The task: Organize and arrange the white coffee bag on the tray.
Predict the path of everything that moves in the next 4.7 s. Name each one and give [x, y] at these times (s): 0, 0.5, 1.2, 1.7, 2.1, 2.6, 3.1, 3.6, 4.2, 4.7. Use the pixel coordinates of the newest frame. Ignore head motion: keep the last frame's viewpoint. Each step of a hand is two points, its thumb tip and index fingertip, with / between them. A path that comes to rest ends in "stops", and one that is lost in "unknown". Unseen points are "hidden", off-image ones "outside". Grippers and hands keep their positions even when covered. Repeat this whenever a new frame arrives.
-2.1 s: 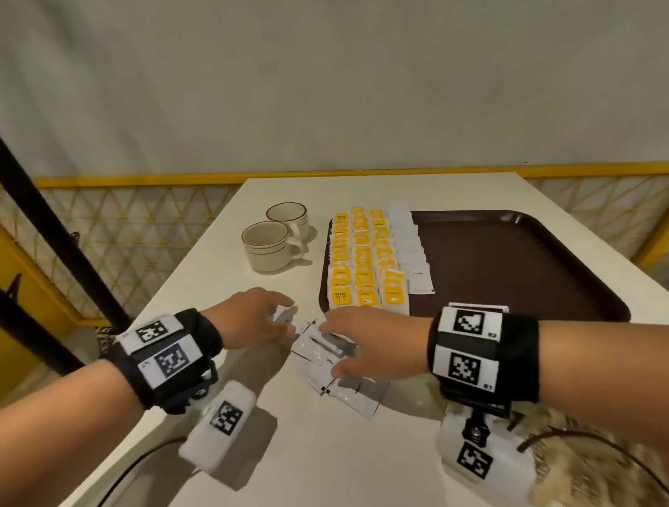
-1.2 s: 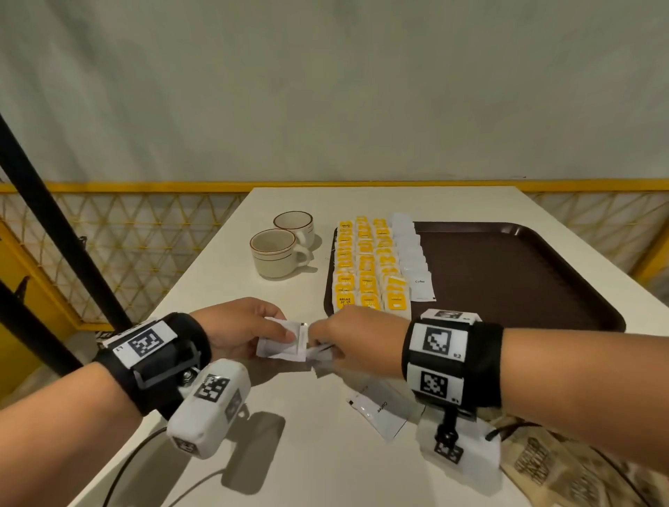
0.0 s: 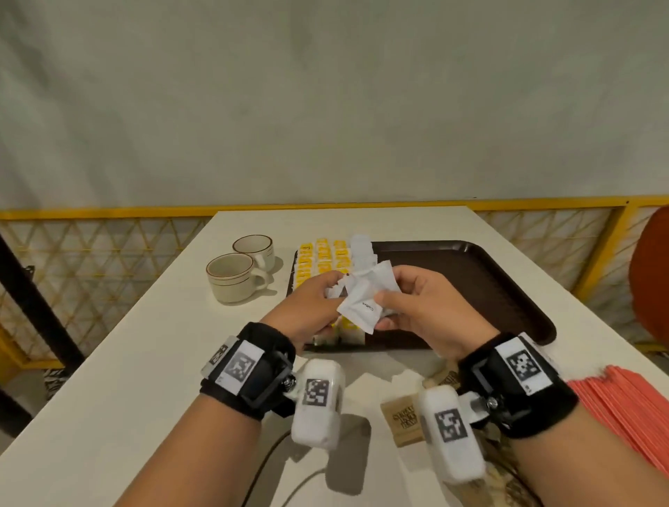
bunch of white coffee bags: [366, 296] [389, 296] [373, 317] [376, 310] [380, 308] [377, 319] [379, 320] [368, 318] [371, 329] [370, 321]
left hand: [362, 299]/[364, 286] [332, 304]/[345, 269] [354, 297]/[374, 297] [365, 307]/[380, 308] [353, 333]/[373, 289] [378, 341]/[376, 312] [372, 334]/[371, 310] [355, 282]/[372, 299] [354, 300]/[371, 286] [360, 314]/[364, 290]
right hand: [375, 295]/[366, 284] [409, 291]/[398, 277] [386, 316]/[373, 303] [396, 307]/[385, 293] [403, 304]/[393, 289] [394, 299]/[388, 297] [398, 307]/[390, 305] [373, 313]/[366, 310] [384, 326]/[377, 317] [385, 318]/[384, 301]

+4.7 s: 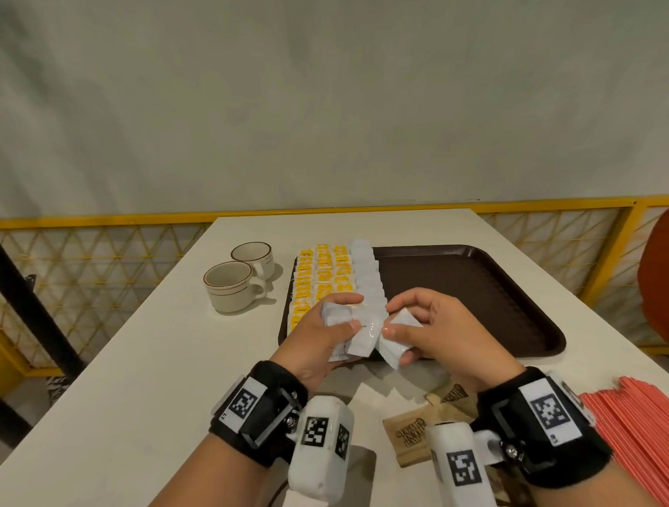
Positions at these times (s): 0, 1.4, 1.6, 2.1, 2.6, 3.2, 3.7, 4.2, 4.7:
bunch of white coffee bags: [369, 332] [358, 343] [359, 335] [361, 337] [361, 291] [392, 308] [388, 327] stops
left hand: [359, 324]/[363, 300] [368, 302]/[387, 309] [383, 318]/[390, 313] [384, 336]/[393, 326] [367, 267]/[380, 257] [374, 285]/[381, 289] [374, 292]/[380, 296] [367, 298]/[365, 300] [374, 303]/[371, 303]
right hand: [384, 329]/[383, 311] [349, 387]/[332, 302] [356, 359]/[332, 310] [366, 339]/[357, 321] [379, 291]/[369, 276] [392, 310]/[386, 305] [382, 329]/[389, 315] [390, 339]/[394, 319] [388, 335]/[396, 313]

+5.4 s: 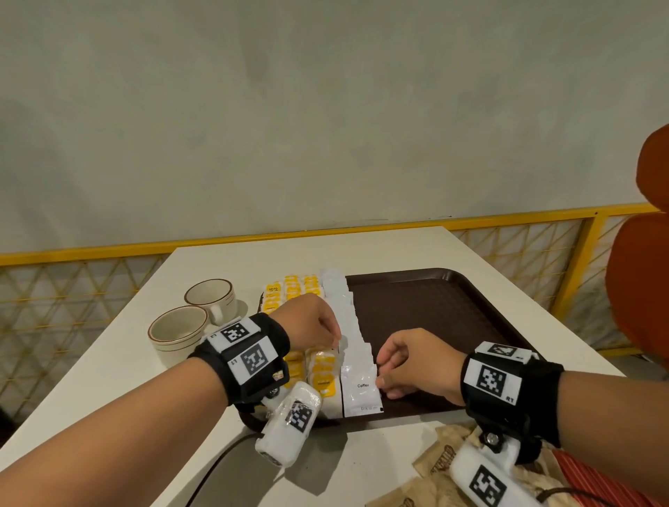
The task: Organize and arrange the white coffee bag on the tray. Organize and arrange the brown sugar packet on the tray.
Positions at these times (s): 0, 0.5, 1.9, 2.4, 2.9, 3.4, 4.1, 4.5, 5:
small stack of brown sugar packets: hidden hidden hidden hidden [459, 479] [434, 459] [419, 446] [395, 438] [364, 428]
large bunch of brown sugar packets: [437, 481] [437, 481] [437, 481] [437, 481] outside outside stops
left hand: [336, 337]/[341, 338] [310, 312]/[329, 317] [315, 317]/[330, 301] [378, 405]/[392, 389] outside/[438, 455] [397, 463]/[400, 453] [417, 461]/[405, 462] [396, 415]/[396, 420] [341, 418]/[355, 316]
right hand: [378, 385]/[378, 367] [368, 366]/[347, 353] [368, 338]/[370, 318] [448, 406]/[427, 382] outside/[434, 435] [465, 491]/[425, 433] [414, 473]/[411, 437] [400, 462]/[401, 449] [363, 438]/[337, 426]

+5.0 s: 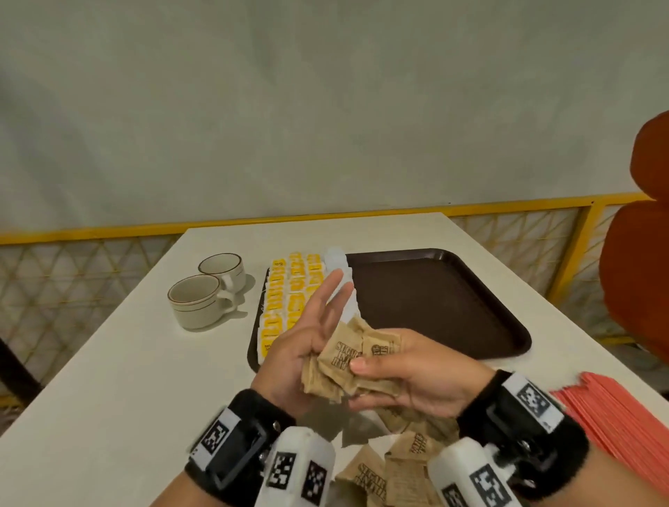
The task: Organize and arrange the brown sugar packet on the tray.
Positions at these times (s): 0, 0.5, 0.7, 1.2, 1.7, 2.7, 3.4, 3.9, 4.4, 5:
small stack of brown sugar packets: [352, 361] [361, 320] [359, 336] [363, 349] [353, 351] [355, 347] [347, 346] [322, 356] stops
left hand: [333, 352]/[348, 273] [318, 308]/[352, 342] [328, 338]/[345, 338] [338, 367]/[331, 354] [350, 358]/[362, 337] [346, 343]/[350, 332] [326, 348]/[341, 323] [297, 308]/[348, 322] [324, 322]/[344, 322] [334, 340]/[342, 325]
right hand: [351, 367]/[330, 359] [359, 327]/[352, 312] [353, 345]/[338, 325] [369, 357]/[358, 351] [344, 360]/[333, 349] [355, 346]/[349, 332] [366, 326]/[361, 321] [319, 377]/[307, 308] [299, 386]/[304, 346] [315, 390]/[289, 322]

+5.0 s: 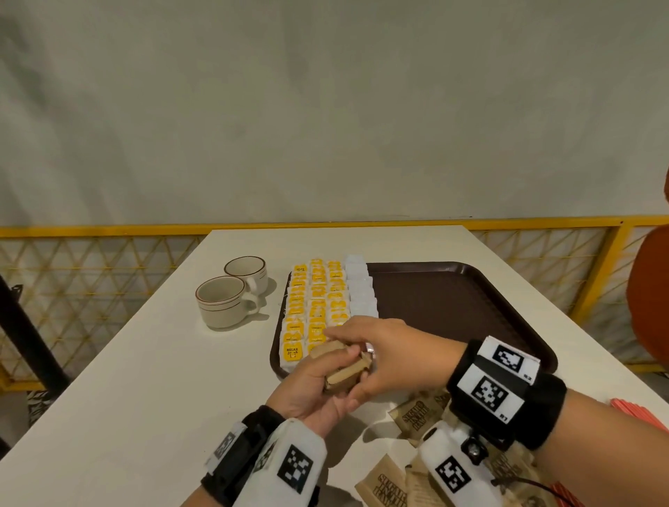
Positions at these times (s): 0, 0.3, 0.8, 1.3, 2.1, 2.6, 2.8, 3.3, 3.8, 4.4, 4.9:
small stack of brown sugar packets: [343, 366] [342, 305] [396, 237] [391, 259] [385, 272] stops
left hand: [360, 349]/[368, 335] [347, 291]/[347, 265] [384, 227]/[384, 228] [376, 251]/[379, 251] [374, 252]/[372, 253] stops
right hand: [340, 398]/[315, 328] [347, 299]/[331, 302] [395, 236]/[387, 237] [391, 260]/[394, 261] [386, 275]/[396, 271] [387, 280]/[397, 273] [388, 281]/[396, 273] [390, 283]/[397, 273] [396, 272]/[396, 268] [394, 277]/[392, 273] [396, 282]/[397, 274]

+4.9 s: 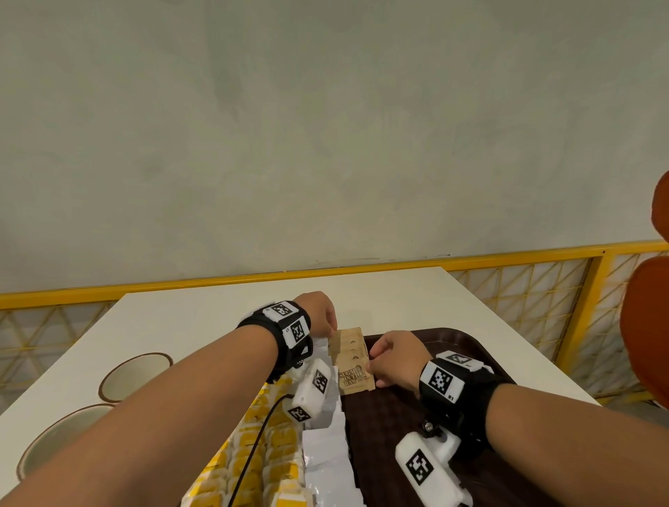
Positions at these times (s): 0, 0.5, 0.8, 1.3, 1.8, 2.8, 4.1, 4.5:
left hand: [332, 328]/[334, 327] [333, 328]/[333, 329] [334, 328]/[334, 328] [341, 306]/[342, 306] outside outside outside outside
right hand: [371, 369]/[372, 360] [369, 369]/[372, 358] [366, 356]/[366, 344] [371, 356]/[364, 332] outside outside outside outside

